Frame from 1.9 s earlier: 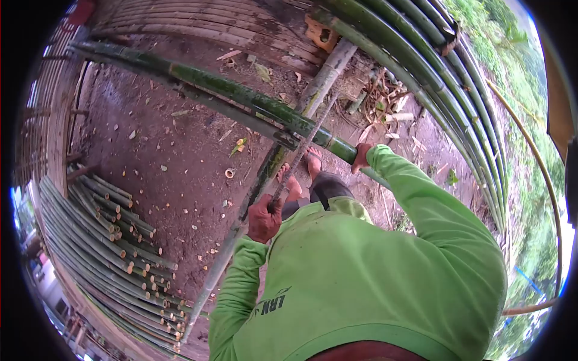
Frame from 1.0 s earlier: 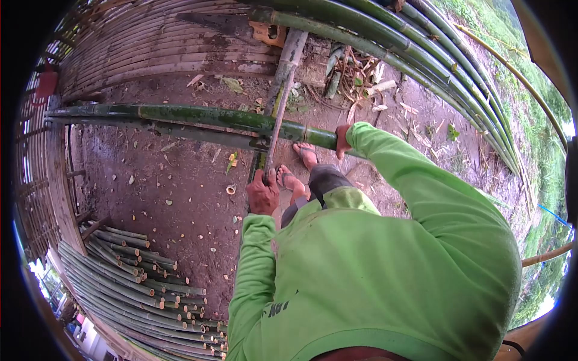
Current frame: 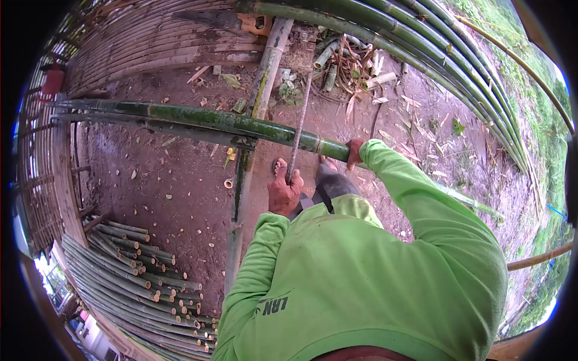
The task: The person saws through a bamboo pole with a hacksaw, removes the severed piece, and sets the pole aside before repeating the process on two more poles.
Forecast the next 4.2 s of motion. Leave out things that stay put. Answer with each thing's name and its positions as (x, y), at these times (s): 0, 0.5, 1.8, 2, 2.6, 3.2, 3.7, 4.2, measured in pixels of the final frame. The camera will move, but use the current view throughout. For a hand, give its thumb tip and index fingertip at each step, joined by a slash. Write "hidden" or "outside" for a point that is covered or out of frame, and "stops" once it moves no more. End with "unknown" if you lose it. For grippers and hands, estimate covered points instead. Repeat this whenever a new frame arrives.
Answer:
hacksaw with orange blade: (300, 126) (321, 124) (328, 157) (320, 173) (326, 167) (325, 164) (322, 132) (321, 128)
green bamboo pole: (212, 120) (219, 116) (216, 117) (214, 122) (185, 117) (210, 124) (214, 126) (217, 126)
left hand: (297, 172)/(285, 163) (321, 165)/(315, 172) (327, 206)/(321, 212) (319, 222)/(313, 231) (331, 210)/(324, 214) (332, 209)/(325, 214) (322, 169)/(315, 173) (322, 154)/(314, 164)
right hand: (352, 167)/(348, 154) (345, 164)/(340, 141) (324, 148)/(325, 138) (324, 154)/(322, 142) (321, 153)/(323, 140) (319, 155)/(321, 146) (324, 160)/(323, 149) (320, 156)/(323, 147)

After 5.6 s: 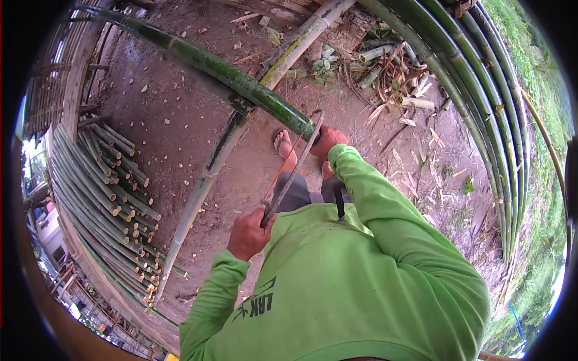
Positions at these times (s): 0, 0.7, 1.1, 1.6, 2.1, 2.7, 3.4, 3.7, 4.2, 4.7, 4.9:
hacksaw with orange blade: (294, 167) (296, 161) (316, 120) (323, 115) (327, 122) (347, 123) (286, 69) (307, 37) (296, 80) (232, 147) (217, 159)
green bamboo pole: (221, 70) (222, 72) (225, 72) (230, 60) (223, 64) (193, 50) (193, 50) (205, 50) (154, 93) (131, 147) (107, 171)
thick green bamboo pole section: hidden hidden hidden hidden hidden (361, 121) (376, 130) (373, 131) (369, 143) (365, 168) (334, 148)
left hand: (275, 216)/(266, 218) (278, 212)/(269, 210) (303, 157)/(293, 156) (311, 150)/(302, 148) (316, 163)/(306, 161) (302, 183)/(290, 178) (297, 101)/(303, 99) (337, 107)/(311, 90) (285, 150)/(279, 140) (254, 207)/(243, 207) (244, 219)/(235, 226)
right hand: (317, 145)/(322, 134) (321, 142)/(328, 129) (319, 145)/(323, 132) (330, 130)/(337, 116) (335, 133)/(340, 119) (359, 139)/(369, 118) (374, 150)/(380, 123) (374, 151)/(381, 127) (367, 164)/(375, 139) (334, 149)/(345, 124) (279, 113)/(291, 86)

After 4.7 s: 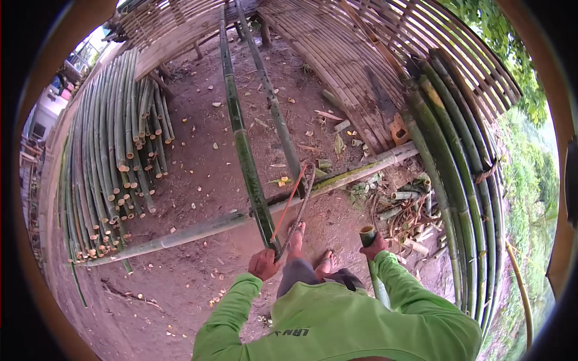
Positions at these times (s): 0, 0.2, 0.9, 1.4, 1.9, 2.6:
hacksaw with orange blade: (295, 208) (291, 208) (253, 202) (263, 196) (277, 199) (274, 198)
green bamboo pole: (242, 144) (224, 140) (230, 129) (232, 126) (244, 128) (249, 130)
thick green bamboo pole section: (376, 271) (366, 247) (333, 142) (333, 142) (333, 142) (329, 121)
thin grey-green bamboo pole: (270, 95) (270, 95) (270, 95) (283, 104) (301, 101) (301, 101)
left hand: (281, 261)/(272, 256) (280, 263)/(268, 264) (261, 248)/(252, 253) (266, 246)/(256, 251) (274, 247)/(263, 251) (268, 253)/(259, 258)
right hand: (361, 249)/(374, 235) (343, 205)/(358, 192) (295, 197)/(308, 180) (327, 217)/(335, 201) (329, 210)/(343, 184) (365, 217)/(372, 205)

